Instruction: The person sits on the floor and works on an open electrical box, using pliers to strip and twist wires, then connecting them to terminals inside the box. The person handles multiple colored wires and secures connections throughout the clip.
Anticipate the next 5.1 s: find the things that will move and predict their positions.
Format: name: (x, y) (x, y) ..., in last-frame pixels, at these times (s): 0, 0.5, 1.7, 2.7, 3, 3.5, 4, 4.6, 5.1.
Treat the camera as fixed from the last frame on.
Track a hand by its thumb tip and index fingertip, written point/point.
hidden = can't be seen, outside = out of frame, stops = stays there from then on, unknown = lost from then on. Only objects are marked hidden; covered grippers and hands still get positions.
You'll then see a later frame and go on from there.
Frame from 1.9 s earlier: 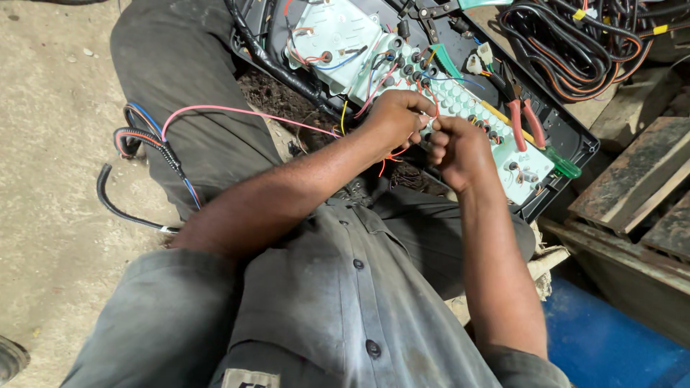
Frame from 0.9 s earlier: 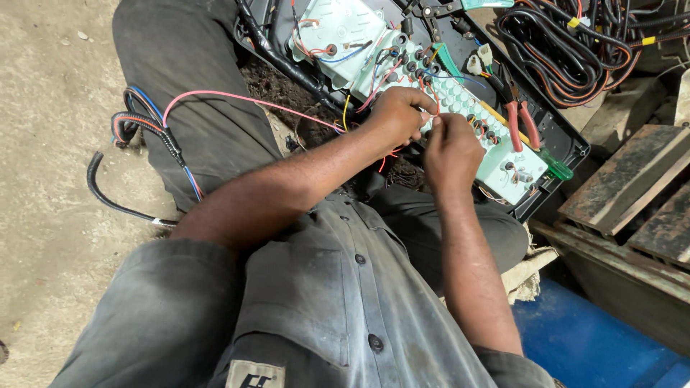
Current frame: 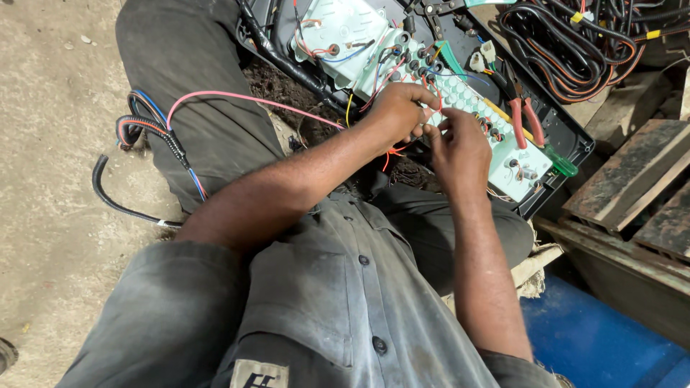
red-handled pliers: (522, 109) (522, 109) (522, 109) (512, 103) (514, 96) (427, 207) (408, 190) (403, 200) (462, 215)
short pink wire: (438, 102) (436, 103) (434, 131) (445, 144) (448, 146) (465, 157) (458, 157) (457, 137) (457, 137)
wire harness with long pink lead: (169, 127) (169, 127) (167, 126) (173, 121) (176, 120) (184, 127) (188, 126) (152, 125) (150, 125)
left hand: (428, 112)/(436, 109) (426, 112)/(435, 108) (412, 150)/(407, 149) (377, 161)/(375, 160) (382, 158)/(376, 157) (398, 163)/(394, 159) (395, 169)/(388, 167) (363, 177)/(352, 171) (410, 173)/(406, 166)
right hand: (436, 125)/(442, 118) (437, 123)/(438, 126) (449, 102)/(438, 115) (494, 111)/(514, 110) (514, 102)/(524, 105) (410, 219)/(396, 217) (389, 202)/(396, 198) (386, 212)/(385, 206) (422, 222)/(425, 219)

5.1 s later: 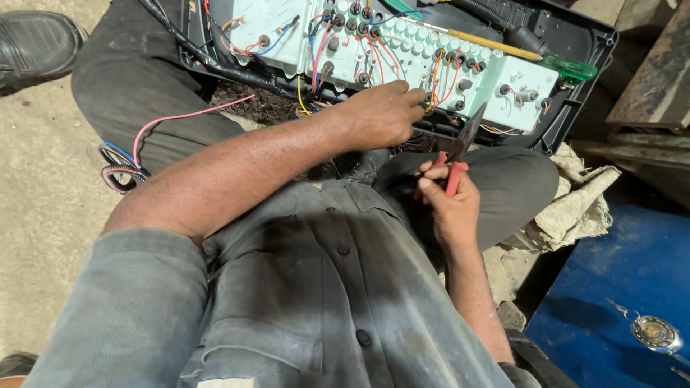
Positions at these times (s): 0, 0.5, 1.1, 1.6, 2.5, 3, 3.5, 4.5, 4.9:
red-handled pliers: (456, 160) (435, 136) (439, 127) (436, 125) (451, 104) (503, 2) outside stops
short pink wire: (397, 65) (397, 65) (397, 65) (397, 65) (397, 65) (397, 65) (358, 43) (364, 41) (367, 44)
left hand: (395, 135)/(390, 129) (424, 90)/(422, 83) (425, 108)/(424, 100) (420, 107)/(416, 99) (416, 60)/(407, 81) unknown
right hand: (423, 181)/(427, 177) (408, 168)/(406, 143) (416, 156)/(430, 131) (422, 151)/(428, 128) (457, 125)/(447, 103) (490, 39)/(523, 23) (392, 82)/(401, 75) (402, 61)/(407, 76) (408, 64)/(411, 73)

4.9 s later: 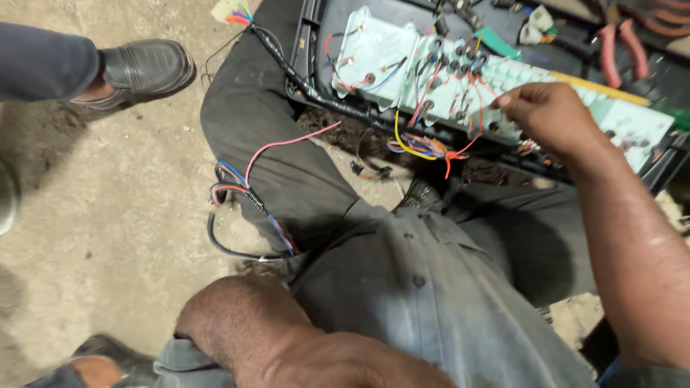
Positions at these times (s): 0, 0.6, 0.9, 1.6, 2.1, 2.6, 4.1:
short pink wire: (491, 91) (484, 89) (480, 93) (475, 93) (496, 92) (496, 95) hidden
left hand: outside outside outside outside/(497, 384) (490, 124)/(477, 114) (492, 127)/(483, 115) (520, 85)/(493, 97)
right hand: (502, 102)/(501, 109) (498, 104)/(493, 103) (493, 105)/(492, 111) (488, 106)/(485, 113) (513, 93)/(505, 98) (509, 94)/(504, 105) (496, 124)/(499, 116)

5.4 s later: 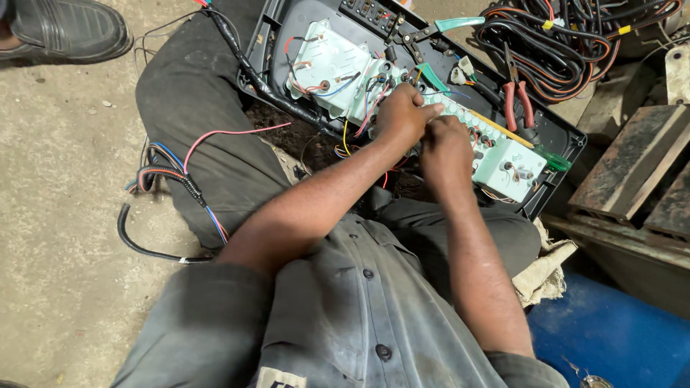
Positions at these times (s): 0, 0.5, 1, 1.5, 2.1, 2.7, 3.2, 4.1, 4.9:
black electrical tape roll: hidden (429, 114) (433, 113) (443, 110) (441, 117) (434, 125) (428, 134) (443, 138) (456, 120)
left hand: (439, 107)/(418, 109) (439, 117)/(434, 123) (440, 108)/(421, 112) (439, 118)/(441, 115) (436, 115)/(438, 105) (429, 109)/(431, 106) (428, 111)/(430, 110) (435, 118)/(433, 114) (432, 121)/(434, 115)
right hand: (430, 133)/(429, 129) (438, 132)/(439, 129) (429, 134)/(432, 130) (441, 132)/(442, 131) (442, 126)/(440, 125) (433, 134)/(444, 113) (441, 127)/(439, 118) (453, 124)/(450, 117) (447, 126)/(444, 121)

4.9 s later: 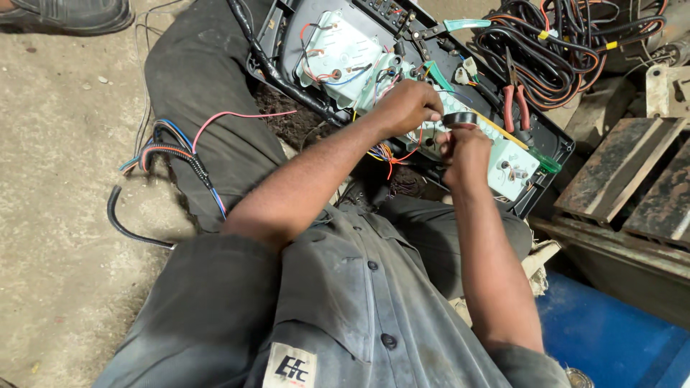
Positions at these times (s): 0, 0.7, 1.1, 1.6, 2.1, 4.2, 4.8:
black electrical tape roll: (459, 120) (449, 126) (441, 122) (438, 118) (423, 137) (413, 48) (400, 46)
short pink wire: hidden hidden hidden hidden hidden (428, 123) (411, 140)
left hand: (438, 119)/(439, 113) (431, 124)/(435, 120) (432, 123)/(427, 119) (431, 104)/(439, 88) (426, 125)/(429, 132) (408, 66)/(411, 66) (406, 172)/(414, 165)
right hand: (450, 125)/(448, 120) (453, 127)/(464, 112) (446, 130)/(452, 113) (433, 124)/(435, 113) (430, 115)/(430, 119) (434, 142)/(431, 149) (412, 182)/(410, 181)

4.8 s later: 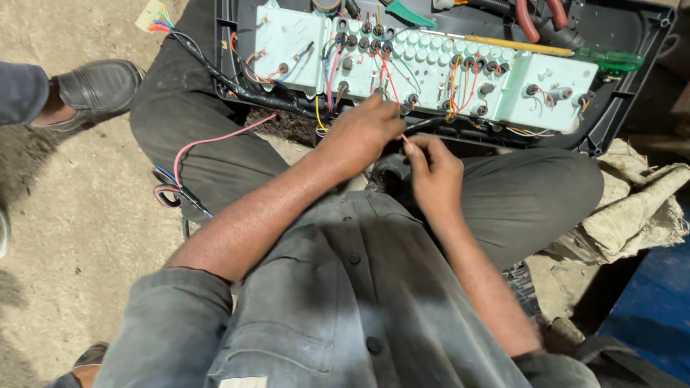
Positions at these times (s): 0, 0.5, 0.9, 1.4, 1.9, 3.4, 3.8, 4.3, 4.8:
short pink wire: (395, 99) (407, 112) (393, 114) (393, 111) (396, 108) (398, 105) stops
left hand: (391, 139)/(399, 128) (378, 142)/(379, 133) (370, 146)/(372, 140) (373, 143)/(374, 140) (378, 147)/(378, 139) (382, 141)/(382, 135) (384, 136)/(381, 133) stops
right hand: (410, 146)/(409, 144) (405, 142)/(402, 137) (383, 146)/(380, 139) (384, 147)/(380, 140) (389, 146)/(382, 149) (392, 142)/(384, 147) (385, 148)/(388, 141) (386, 135)/(383, 134) (384, 138)/(383, 138)

